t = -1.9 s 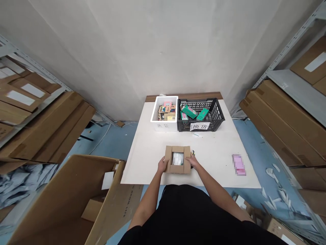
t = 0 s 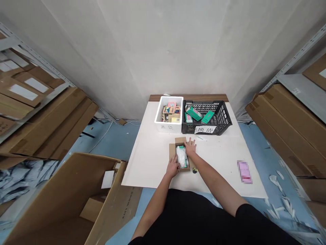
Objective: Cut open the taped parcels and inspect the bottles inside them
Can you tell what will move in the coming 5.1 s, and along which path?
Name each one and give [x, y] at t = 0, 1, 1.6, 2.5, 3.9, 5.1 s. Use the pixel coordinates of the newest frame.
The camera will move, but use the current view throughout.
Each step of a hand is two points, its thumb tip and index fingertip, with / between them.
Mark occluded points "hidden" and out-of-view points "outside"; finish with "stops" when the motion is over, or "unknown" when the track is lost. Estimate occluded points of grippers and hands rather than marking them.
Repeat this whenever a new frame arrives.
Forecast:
small brown cardboard shipping box: [181, 156] [181, 155] [183, 154] [171, 152] [157, 154] [157, 154]
green and white product box: [183, 149] [183, 149] [185, 159] [197, 150] [188, 155] [184, 156]
left hand: [177, 171]/[178, 170] [178, 168]/[180, 169] [177, 168]/[180, 168] [164, 163]/[165, 163] [180, 161]/[184, 149] [179, 154]/[184, 148]
right hand: [184, 149]/[183, 140] [182, 153]/[180, 143] [180, 154]/[181, 151] [190, 145]/[191, 136] [188, 158]/[188, 150] [189, 153]/[185, 151]

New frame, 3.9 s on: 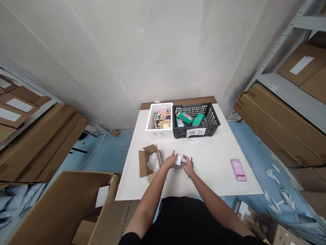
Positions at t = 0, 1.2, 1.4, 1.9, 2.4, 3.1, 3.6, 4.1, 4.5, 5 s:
green and white product box: [179, 161] [177, 162] [176, 162] [176, 163] [178, 161] [179, 168] stops
light blue bottle: hidden [177, 161] [177, 161] [176, 161] [180, 148] [176, 148] [176, 146] stops
left hand: [175, 167]/[178, 155] [174, 161]/[178, 154] [175, 166]/[178, 154] [178, 169]/[177, 155] [181, 170]/[175, 149] [177, 144]/[164, 129] [179, 142]/[162, 127] [178, 141]/[161, 125] [178, 140]/[160, 126] [177, 141]/[165, 125]
right hand: [183, 164]/[182, 155] [183, 158]/[179, 157] [180, 161]/[178, 157] [177, 163]/[177, 159] [179, 142]/[182, 138] [177, 157]/[181, 136] [174, 159]/[182, 137] [175, 158]/[182, 137] stops

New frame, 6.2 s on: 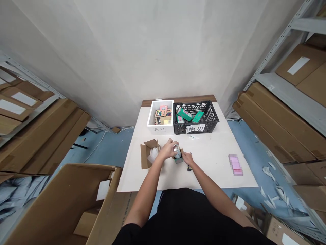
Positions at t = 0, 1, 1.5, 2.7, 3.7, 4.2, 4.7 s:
green and white product box: [179, 158] [176, 154] [176, 155] [177, 154] [178, 152] [197, 114] [207, 112]
left hand: [175, 153]/[178, 145] [176, 155]/[175, 147] [176, 159]/[176, 153] [175, 155]/[176, 153] [178, 154]/[174, 149] [195, 115]/[192, 107] [198, 111]/[197, 100]
right hand: [182, 152]/[182, 158] [178, 159]/[177, 153] [181, 156]/[179, 154] [182, 155]/[179, 154] [181, 153]/[181, 148] [199, 116]/[201, 109] [212, 115]/[217, 108]

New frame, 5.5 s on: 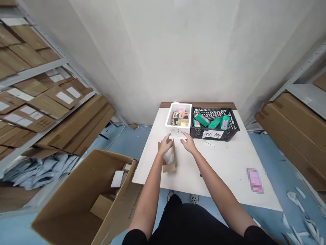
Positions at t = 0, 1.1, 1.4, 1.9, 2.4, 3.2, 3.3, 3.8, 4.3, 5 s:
small brown cardboard shipping box: [168, 156] [199, 145] [282, 189] hidden hidden hidden hidden hidden hidden hidden
left hand: [173, 142]/[172, 134] [187, 161]/[189, 160] [262, 207]/[264, 206] unknown
right hand: [182, 140]/[180, 133] [199, 168]/[197, 166] [276, 226]/[276, 220] unknown

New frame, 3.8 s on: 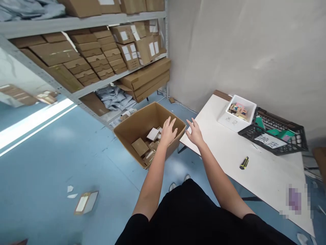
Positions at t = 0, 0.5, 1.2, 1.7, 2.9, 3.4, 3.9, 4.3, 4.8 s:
small parcel with shiny tape: hidden hidden [151, 152] [151, 152] [155, 155] [154, 155] [154, 155] [157, 150] [156, 133]
left hand: [176, 128]/[176, 118] [155, 121]/[152, 114] [140, 135]/[136, 132] [145, 150]/[140, 150] [150, 151]/[142, 154] [151, 157]/[146, 158] [153, 157]/[151, 155] [152, 154]/[151, 152] [154, 140]/[153, 138]
right hand: [186, 130]/[186, 120] [165, 116]/[163, 108] [151, 119]/[148, 115] [153, 133]/[150, 129] [152, 145]/[150, 142] [156, 150]/[155, 148] [157, 152]/[155, 150] [159, 146]/[159, 145] [159, 128]/[157, 127]

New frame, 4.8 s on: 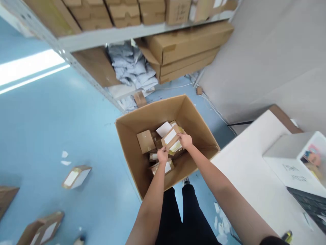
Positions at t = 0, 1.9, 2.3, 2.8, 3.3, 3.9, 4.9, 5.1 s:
small parcel with shiny tape: [172, 141] [278, 206] [275, 202] [273, 202] [272, 202] [272, 201] [276, 212] [276, 210]
yellow and black utility knife: [287, 237] [287, 237] [283, 234] [279, 230] [304, 208] [297, 222] outside outside
left hand: [167, 151]/[166, 147] [286, 201]/[289, 192] [274, 213]/[278, 193] [270, 212]/[274, 192] [273, 215]/[278, 195] [277, 218]/[279, 196] [286, 228]/[281, 214] [282, 224]/[285, 214]

